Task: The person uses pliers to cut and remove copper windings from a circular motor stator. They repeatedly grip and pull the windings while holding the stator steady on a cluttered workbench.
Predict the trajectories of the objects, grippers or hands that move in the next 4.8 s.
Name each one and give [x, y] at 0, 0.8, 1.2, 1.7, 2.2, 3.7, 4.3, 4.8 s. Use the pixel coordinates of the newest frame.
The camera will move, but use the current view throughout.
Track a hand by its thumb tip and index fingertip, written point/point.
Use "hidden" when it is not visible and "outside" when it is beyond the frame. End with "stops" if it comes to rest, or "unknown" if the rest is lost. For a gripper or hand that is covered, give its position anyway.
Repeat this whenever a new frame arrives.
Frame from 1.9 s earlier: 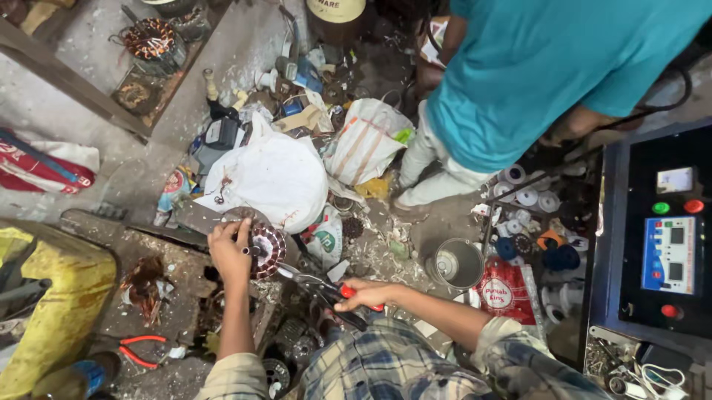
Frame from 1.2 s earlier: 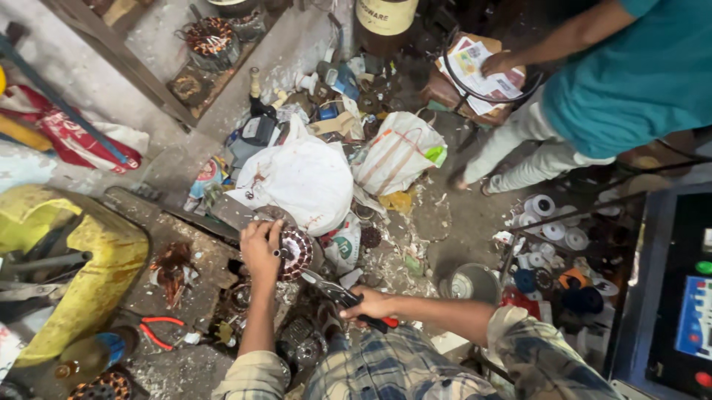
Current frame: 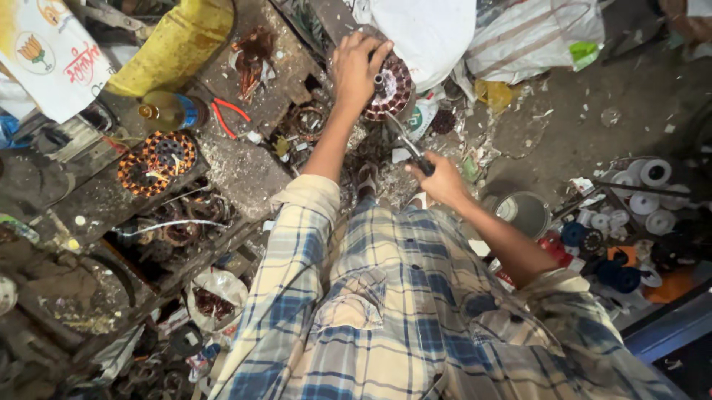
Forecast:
large pliers with black and red handles: [414, 152] [427, 153] [438, 152] [437, 151] [451, 162] [417, 165] [420, 162] [424, 152]
round motor stator with dark copper windings: [382, 86] [383, 84] [391, 89] [394, 93] [389, 85] [380, 90] [372, 84] [377, 83]
left hand: [393, 42]/[382, 45] [393, 39]/[383, 42] [401, 47]/[392, 48] [403, 52]/[394, 53] [383, 42]/[375, 45] [383, 47]/[376, 48] [377, 43]/[369, 43] [383, 46]/[375, 45]
right hand: [407, 171]/[418, 171] [420, 169]/[420, 171] [431, 172]/[442, 175] [428, 172]/[441, 172] [436, 184]/[439, 180] [402, 185]/[404, 183] [410, 183]/[423, 182] [416, 165]/[421, 167]

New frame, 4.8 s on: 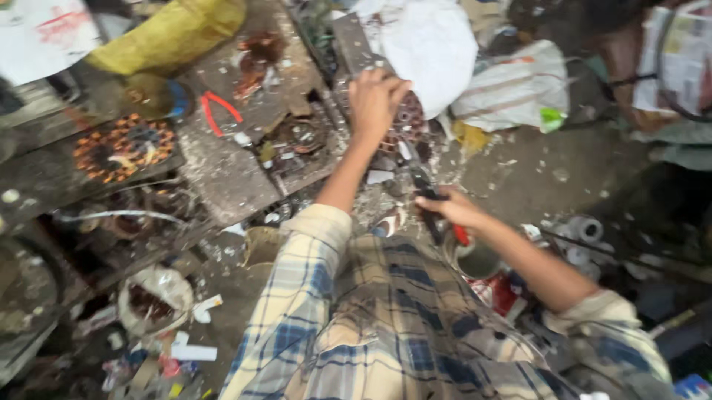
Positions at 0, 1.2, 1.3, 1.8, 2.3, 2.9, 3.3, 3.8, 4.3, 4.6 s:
large pliers with black and red handles: [425, 187] [425, 203] [432, 212] [439, 233] [403, 213] [413, 195] [401, 194] [414, 200] [425, 198] [424, 196]
round motor stator with dark copper windings: [397, 118] [382, 114] [378, 112] [382, 118] [388, 123] [390, 124] [390, 124] [390, 121] [397, 126] [398, 131]
left hand: [411, 88]/[401, 84] [392, 79]/[384, 75] [388, 76]/[381, 70] [397, 84]/[389, 76] [407, 85]/[395, 79] [405, 90]/[398, 86] [407, 89]/[397, 86] [406, 88]/[397, 86] [411, 91]/[403, 88] [410, 96]/[402, 94]
right hand: [418, 198]/[420, 200] [412, 215]/[419, 208] [415, 222]/[424, 213] [425, 230]/[449, 225] [394, 228]/[385, 216] [405, 208]/[400, 208] [387, 205]/[394, 206] [399, 214]/[404, 212] [415, 202]/[414, 201] [412, 209]/[422, 216]

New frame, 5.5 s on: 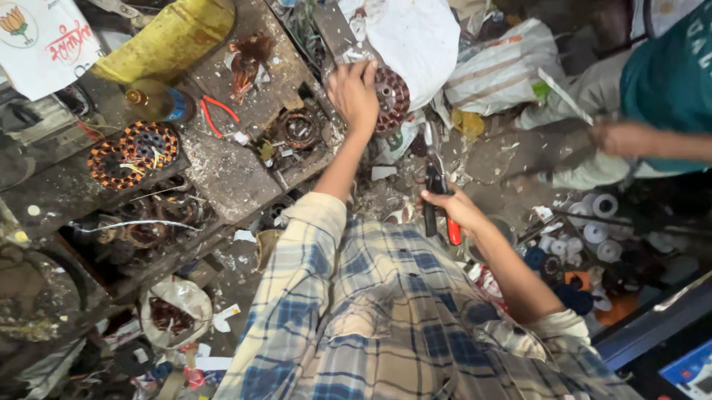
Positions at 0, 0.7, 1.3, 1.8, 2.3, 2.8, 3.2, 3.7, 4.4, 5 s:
large pliers with black and red handles: [436, 181] [412, 177] [403, 178] [405, 174] [402, 168] [429, 178] [422, 178] [426, 177] [441, 160] [441, 161]
round motor stator with dark copper windings: [379, 99] [381, 102] [383, 103] [378, 111] [377, 101] [380, 92] [383, 93] [387, 99] [392, 103] [395, 104]
left hand: [376, 62]/[369, 61] [385, 65]/[378, 64] [387, 65]/[380, 64] [378, 71]/[366, 57] [377, 65]/[371, 51] [383, 57]/[378, 56] [387, 55]/[380, 54] [391, 59]/[386, 60] [394, 64]/[389, 67] [396, 65]/[391, 66]
right hand: [423, 193]/[422, 188] [404, 188]/[395, 184] [393, 188]/[399, 191] [394, 187]/[397, 190] [386, 178]/[389, 174] [415, 189]/[420, 186] [410, 188]/[418, 182] [414, 191]/[420, 192] [436, 172]/[437, 177] [433, 176]/[438, 182]

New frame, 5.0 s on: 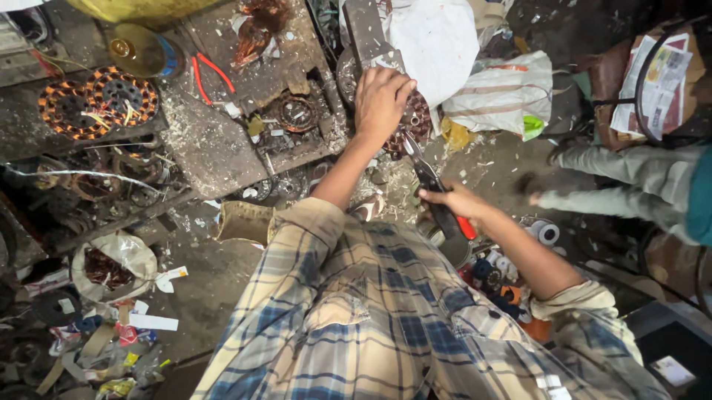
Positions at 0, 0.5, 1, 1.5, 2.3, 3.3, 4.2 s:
large pliers with black and red handles: [431, 182] [424, 197] [399, 189] [400, 185] [421, 193] [426, 181] [404, 193]
round motor stator with dark copper windings: [402, 120] [397, 110] [392, 111] [397, 117] [397, 115] [399, 118] [387, 105]
left hand: [414, 83]/[407, 81] [396, 73]/[393, 71] [402, 76]/[395, 75] [406, 81]/[399, 80] [408, 79]/[402, 77] [409, 81]/[402, 80] [396, 70]/[391, 67]
right hand: [420, 196]/[423, 201] [409, 210]/[409, 202] [392, 199]/[384, 196] [386, 190]/[392, 193] [416, 202]/[409, 205] [415, 191]/[421, 201] [394, 204]/[386, 201]

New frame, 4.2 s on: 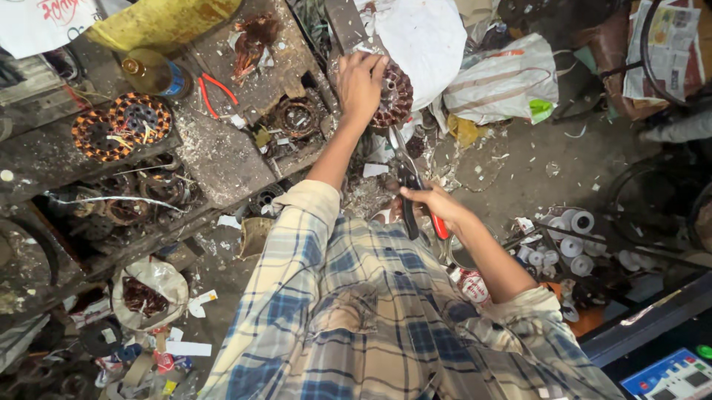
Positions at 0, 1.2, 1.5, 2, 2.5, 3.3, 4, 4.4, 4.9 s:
large pliers with black and red handles: [412, 180] [418, 180] [422, 174] [433, 163] [433, 165] [411, 182] [408, 179] [421, 182] [432, 170]
right hand: [402, 192]/[395, 192] [405, 194]/[414, 192] [416, 180]/[414, 190] [426, 174]/[432, 183] [422, 179]/[429, 187] [404, 193]/[397, 192] [398, 184]/[405, 187] [409, 194]/[417, 192] [430, 175]/[425, 189]

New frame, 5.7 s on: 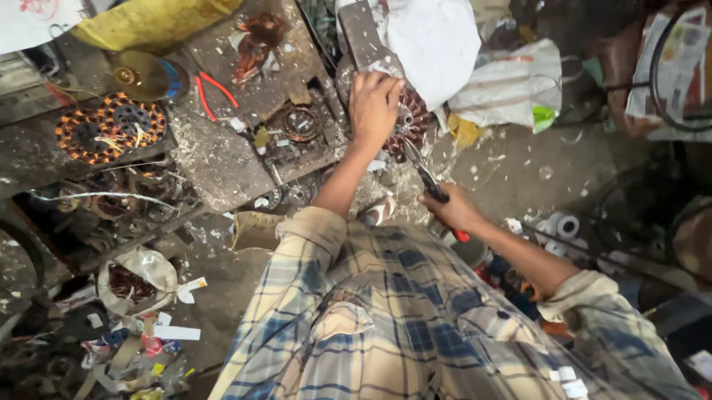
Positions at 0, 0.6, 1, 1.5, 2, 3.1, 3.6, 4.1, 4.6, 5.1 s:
large pliers with black and red handles: [431, 184] [428, 179] [414, 192] [410, 184] [407, 188] [422, 192] [421, 193] [423, 191] [424, 186] [416, 200]
round motor stator with dark copper windings: [398, 120] [393, 108] [392, 106] [395, 108] [398, 112] [399, 110] [404, 118] [403, 123] [402, 120] [394, 110]
left hand: [400, 84]/[396, 83] [397, 73]/[393, 69] [400, 71]/[393, 65] [402, 73]/[399, 71] [408, 73]/[402, 70] [407, 73]/[402, 70] [411, 81]/[407, 80] [408, 87]/[404, 86] [406, 85]/[403, 83] [400, 75]/[393, 69]
right hand: [421, 201]/[430, 206] [415, 192]/[420, 189] [408, 206]/[403, 205] [403, 192]/[399, 195] [394, 195]/[401, 194] [409, 202]/[411, 205] [414, 199]/[416, 199] [409, 202]/[418, 212] [413, 193]/[424, 197] [409, 216]/[407, 211]

